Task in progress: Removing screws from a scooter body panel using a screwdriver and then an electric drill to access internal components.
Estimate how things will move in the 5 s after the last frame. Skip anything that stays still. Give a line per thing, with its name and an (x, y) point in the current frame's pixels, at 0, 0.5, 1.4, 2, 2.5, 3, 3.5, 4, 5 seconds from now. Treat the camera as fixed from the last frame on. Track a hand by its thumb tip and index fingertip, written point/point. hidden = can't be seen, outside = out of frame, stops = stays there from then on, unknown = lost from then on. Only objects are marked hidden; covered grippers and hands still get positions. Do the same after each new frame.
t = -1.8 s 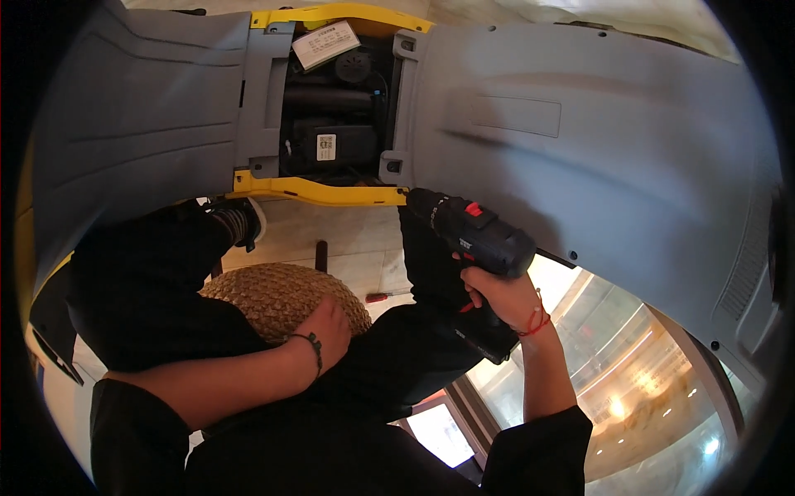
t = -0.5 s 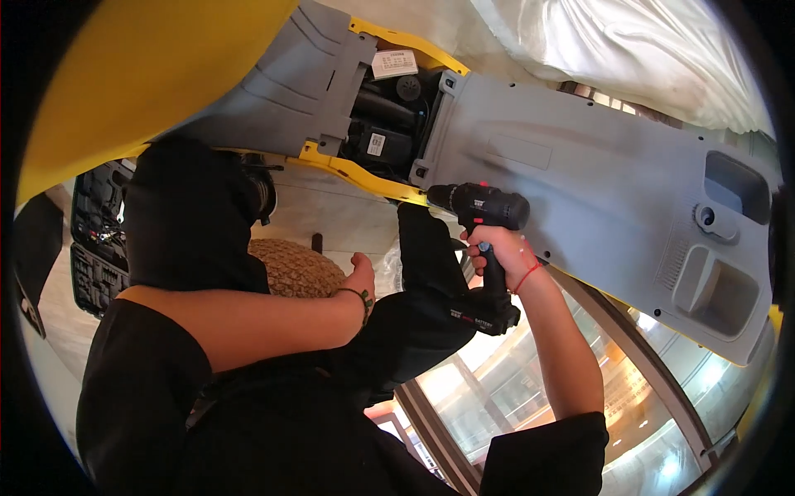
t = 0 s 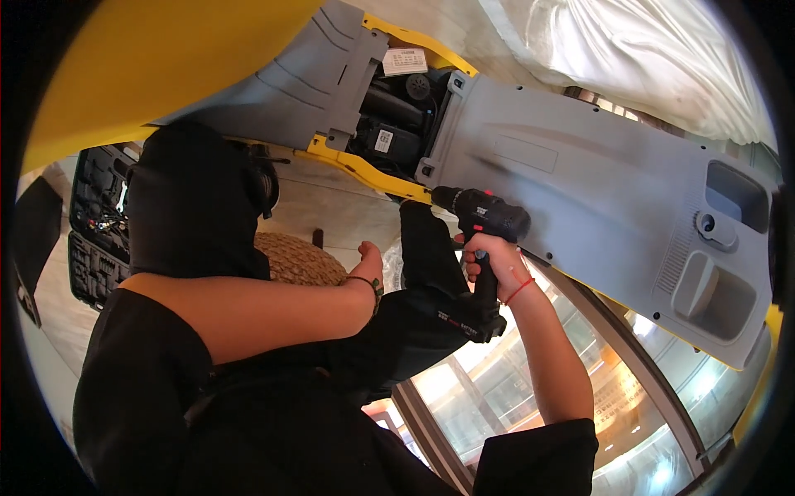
black cordless drill: (484, 223) (479, 231) (473, 242) (452, 254) (445, 259) (438, 264) (437, 261) stops
left hand: (348, 306)/(358, 283) (346, 309)/(360, 286) (338, 306)/(346, 290) (322, 300)/(330, 283) (325, 294)/(331, 279) (362, 261)/(369, 252) (339, 267)/(347, 253) (341, 272)/(350, 257) (342, 286)/(351, 270)
right hand: (470, 244)/(462, 241) (464, 235)/(455, 243) (455, 251)/(452, 255) (441, 266)/(432, 263) (431, 271)/(424, 266) (416, 281)/(417, 268) (417, 274)/(416, 260) (420, 277)/(427, 265) (431, 279)/(446, 261)

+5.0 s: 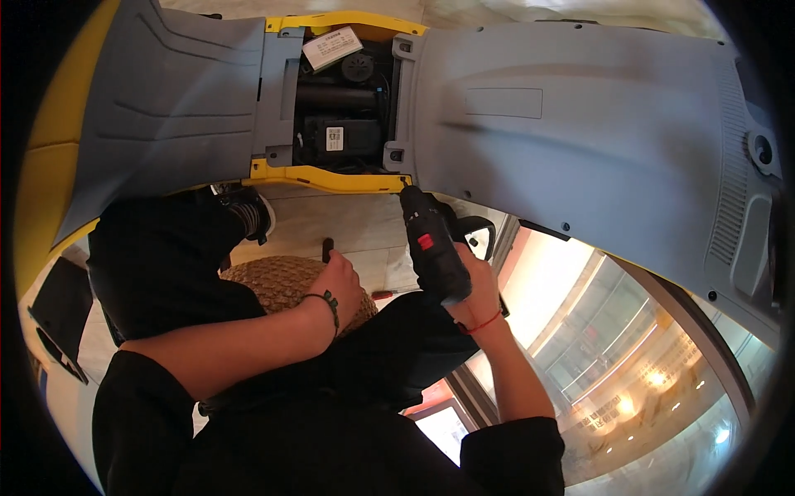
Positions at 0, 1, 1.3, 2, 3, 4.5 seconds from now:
black cordless drill: (435, 250) (408, 275) (416, 272) (419, 260) (414, 260) (375, 263)
left hand: (337, 301)/(346, 282) (378, 206)/(388, 181) (374, 189)/(373, 167) (363, 186)/(367, 174) (365, 180)/(370, 174) (360, 186)/(366, 179)
right hand: (432, 277)/(446, 253) (375, 302)/(381, 293) (385, 292)/(386, 286) (393, 283)/(398, 262) (425, 290)/(439, 251) (366, 275)/(378, 261)

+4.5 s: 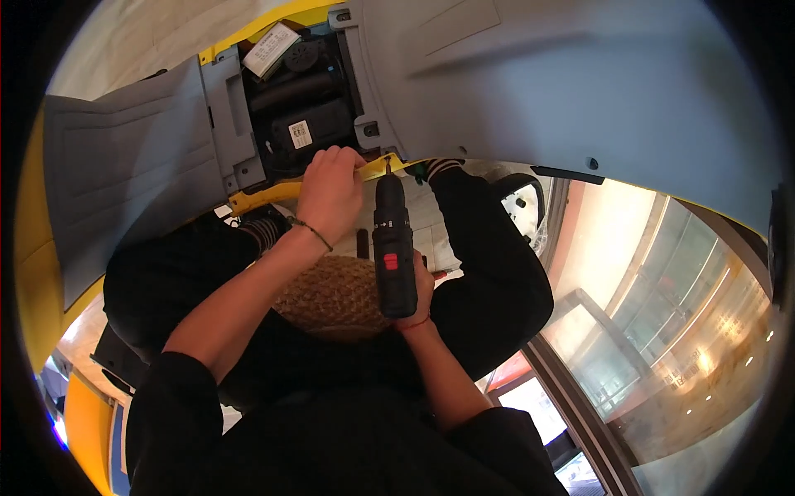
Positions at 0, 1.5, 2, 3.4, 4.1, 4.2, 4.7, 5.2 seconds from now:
black cordless drill: (394, 250) (407, 254) (422, 272) (443, 308) (432, 298) (434, 298) (453, 312) (482, 345)
left hand: (350, 173)/(354, 164) (355, 175)/(358, 164) (361, 172)/(361, 154) (362, 144)/(368, 133) (365, 151)/(373, 146) (363, 150)/(372, 145) (329, 158)/(335, 145) (357, 251)/(360, 251)
right hand: (385, 266)/(397, 248) (402, 268)/(414, 246) (403, 285)/(413, 273) (419, 332)/(420, 301) (406, 325)/(408, 297) (406, 325)/(408, 299) (421, 329)/(426, 301) (454, 368)/(457, 337)

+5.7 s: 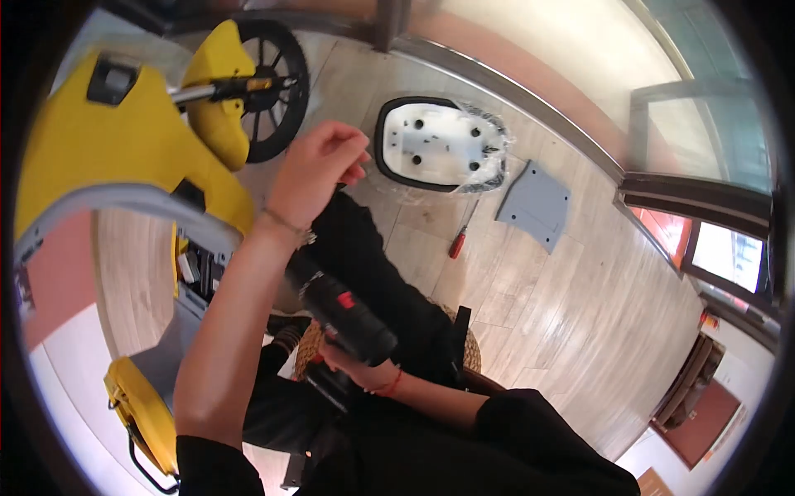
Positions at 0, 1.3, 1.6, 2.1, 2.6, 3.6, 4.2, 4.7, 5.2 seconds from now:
black cordless drill: (340, 316) (335, 314) (302, 332) (251, 332) (258, 332) (141, 221) (146, 219) (144, 219) (134, 221)
left hand: (360, 139)/(364, 141) (289, 374)/(291, 373) (266, 316)/(276, 313) (247, 306)/(259, 295) (249, 307)/(257, 299) (249, 305)/(251, 287) (251, 308)/(253, 288) (238, 300)/(240, 282) (238, 304)/(231, 281)
right hand: (323, 350)/(320, 339) (342, 342)/(331, 322) (316, 365)/(312, 339) (265, 366)/(269, 343) (271, 370)/(272, 347) (146, 233)/(155, 227) (153, 231)/(158, 225) (152, 230)/(157, 224) (141, 229)/(144, 223)

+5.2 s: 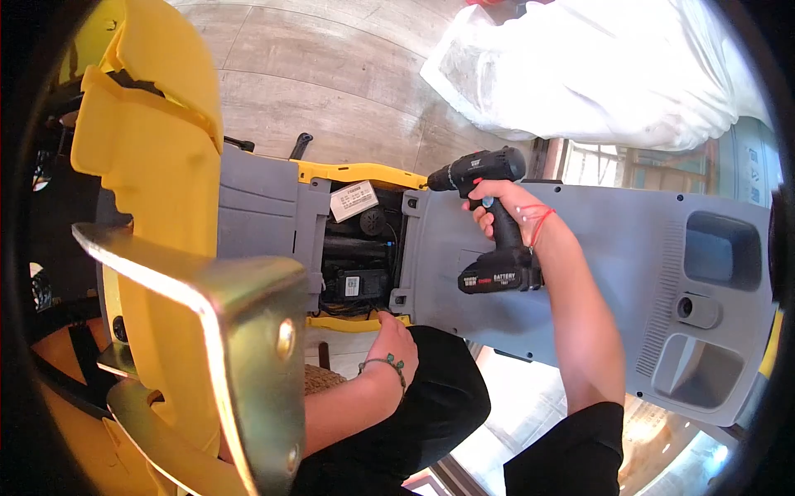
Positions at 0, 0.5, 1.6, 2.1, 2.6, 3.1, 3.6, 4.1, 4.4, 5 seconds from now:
black cordless drill: (484, 181) (477, 177) (470, 198) (473, 212) (472, 223) (469, 228) (477, 215) (481, 213) (480, 214) (479, 178)
right hand: (471, 194)/(476, 204) (469, 201)/(475, 205) (466, 182)/(454, 204) (454, 224)/(459, 226) (456, 231)/(452, 235) (454, 237)/(447, 238) (465, 227)/(457, 227) (469, 227)/(458, 229) (466, 227)/(457, 228) (466, 205)/(472, 207)

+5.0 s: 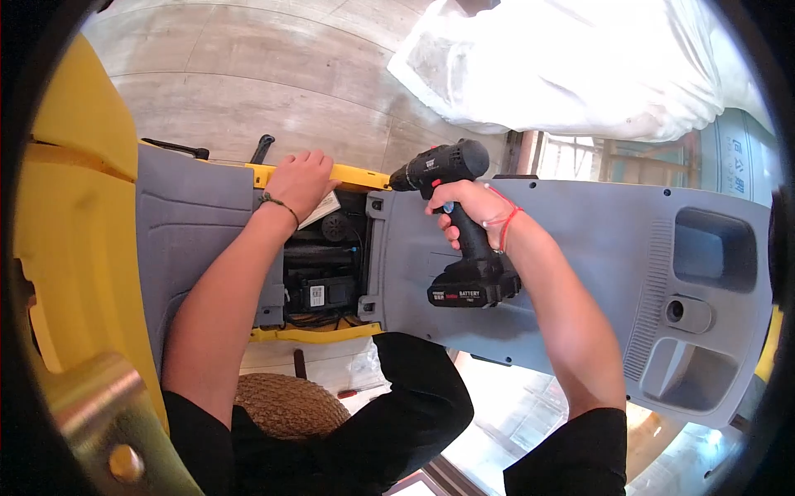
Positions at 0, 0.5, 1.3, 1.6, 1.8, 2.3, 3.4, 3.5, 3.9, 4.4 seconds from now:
black cordless drill: (447, 177) (450, 173) (439, 216) (438, 223) (433, 231) (421, 235) (428, 297) (429, 301) (425, 292) (448, 246)
left hand: (335, 184)/(323, 167) (336, 185)/(326, 167) (338, 187)/(327, 171) (339, 185)/(327, 171) (339, 185)/(327, 171) (339, 184)/(327, 170) (355, 189)/(371, 176) (361, 189)/(377, 173) stops
right hand: (433, 206)/(440, 208) (439, 196)/(438, 207) (419, 235)/(417, 237) (418, 239)/(413, 240) (413, 246)/(409, 244) (400, 249)/(396, 243) (405, 323)/(394, 303) (404, 325)/(393, 305) (404, 315)/(393, 300) (430, 268)/(418, 258)

